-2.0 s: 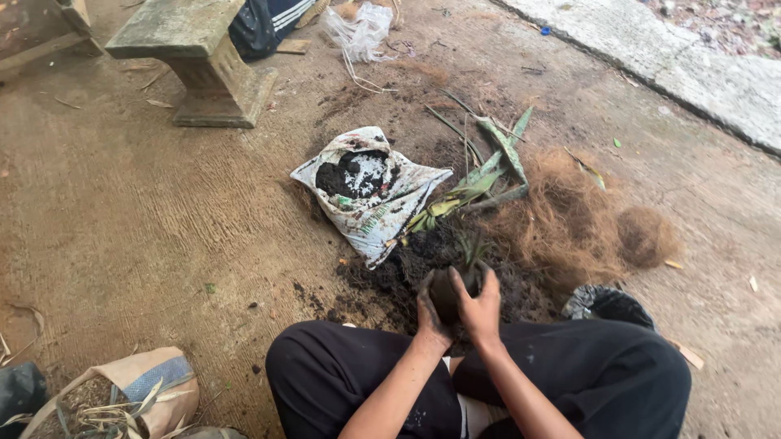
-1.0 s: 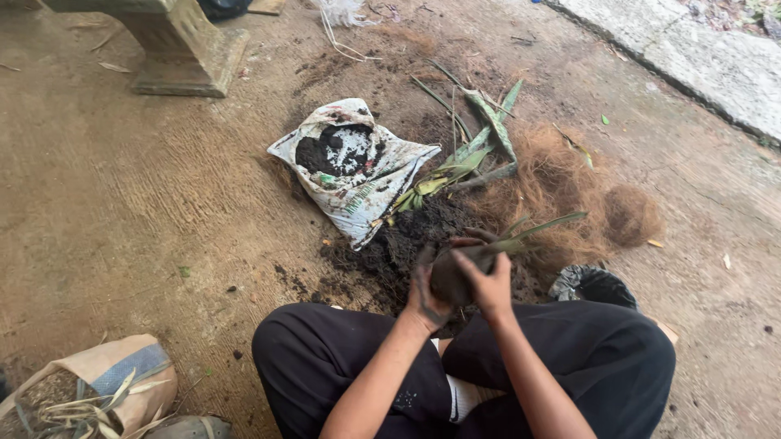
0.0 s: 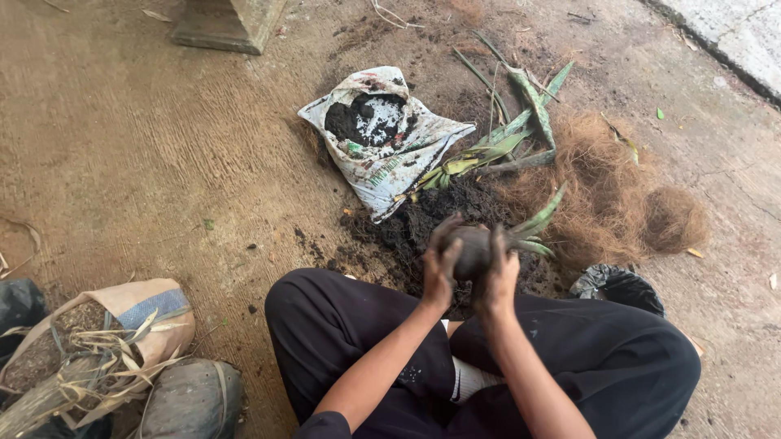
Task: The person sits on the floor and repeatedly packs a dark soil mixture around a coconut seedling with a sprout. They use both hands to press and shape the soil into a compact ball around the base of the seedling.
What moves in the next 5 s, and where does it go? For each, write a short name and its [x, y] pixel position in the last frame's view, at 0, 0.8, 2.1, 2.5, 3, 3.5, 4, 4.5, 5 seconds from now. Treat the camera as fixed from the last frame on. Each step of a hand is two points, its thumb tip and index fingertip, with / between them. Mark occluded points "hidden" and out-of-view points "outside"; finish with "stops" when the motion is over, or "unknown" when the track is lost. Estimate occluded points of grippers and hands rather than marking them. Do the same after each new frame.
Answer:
left hand: [454, 243]/[458, 221] [462, 247]/[470, 222] [425, 228]/[456, 224] [439, 234]/[451, 220] [449, 234]/[465, 222] [436, 234]/[461, 226] [445, 234]/[463, 222] [445, 226]/[461, 219] [457, 226]/[469, 218]
right hand: [497, 234]/[500, 221] [503, 234]/[500, 226] [473, 244]/[490, 229] [498, 238]/[496, 227] [501, 237]/[503, 228] [479, 247]/[490, 228] [491, 241]/[496, 229] [500, 236]/[487, 222] [516, 236]/[489, 230]

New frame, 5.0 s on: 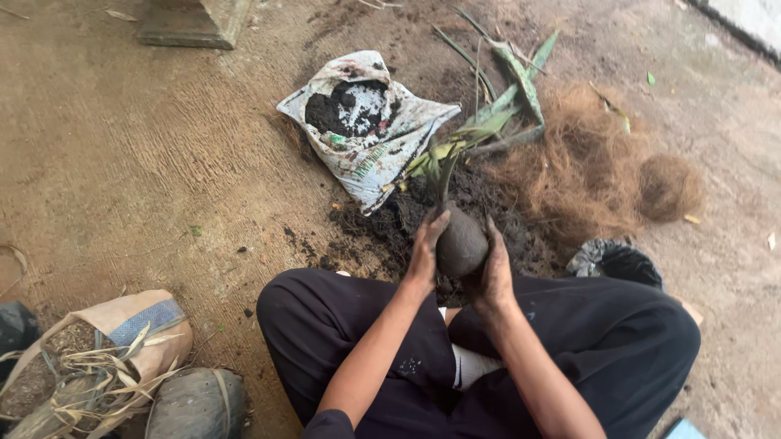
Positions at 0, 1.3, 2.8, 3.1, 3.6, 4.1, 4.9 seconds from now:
left hand: [437, 217]/[450, 208] [453, 223]/[460, 215] [428, 214]/[449, 202] [447, 227]/[458, 207] [437, 224]/[457, 207] [414, 223]/[444, 210] [419, 216]/[447, 213]
right hand: [498, 224]/[472, 218] [509, 216]/[484, 214] [526, 218]/[487, 218] [507, 219]/[475, 225] [517, 222]/[482, 222] [514, 222]/[483, 219] [505, 222]/[479, 222]

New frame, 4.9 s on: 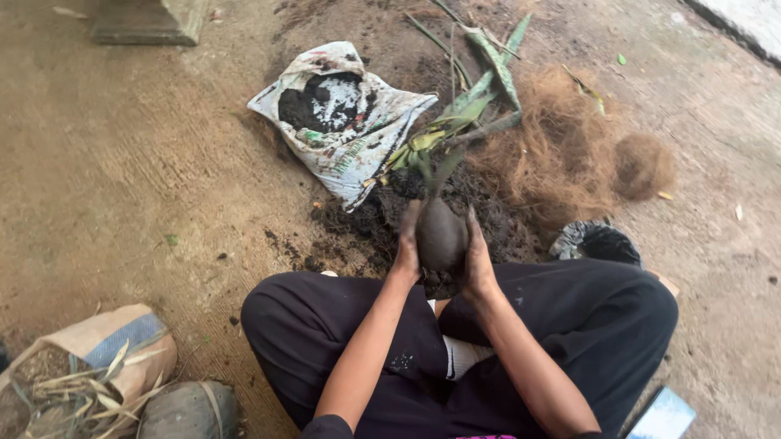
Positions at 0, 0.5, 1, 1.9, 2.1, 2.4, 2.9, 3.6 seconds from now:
dark soil ball with green seedling: [441, 234] [435, 230] [430, 236] [433, 232] [441, 235] [436, 238] [445, 251] [430, 238]
left hand: [398, 209]/[426, 203] [399, 203]/[431, 202] [401, 205]/[430, 208] [411, 215]/[427, 209] [416, 215]/[425, 205] [419, 220]/[429, 207] [420, 216]/[438, 210] [404, 218]/[428, 212]
right hand: [485, 210]/[459, 210] [495, 210]/[464, 207] [520, 213]/[498, 193] [506, 216]/[492, 201] [492, 216]/[460, 211] [482, 215]/[463, 213] [486, 218]/[452, 217] [503, 217]/[485, 207]

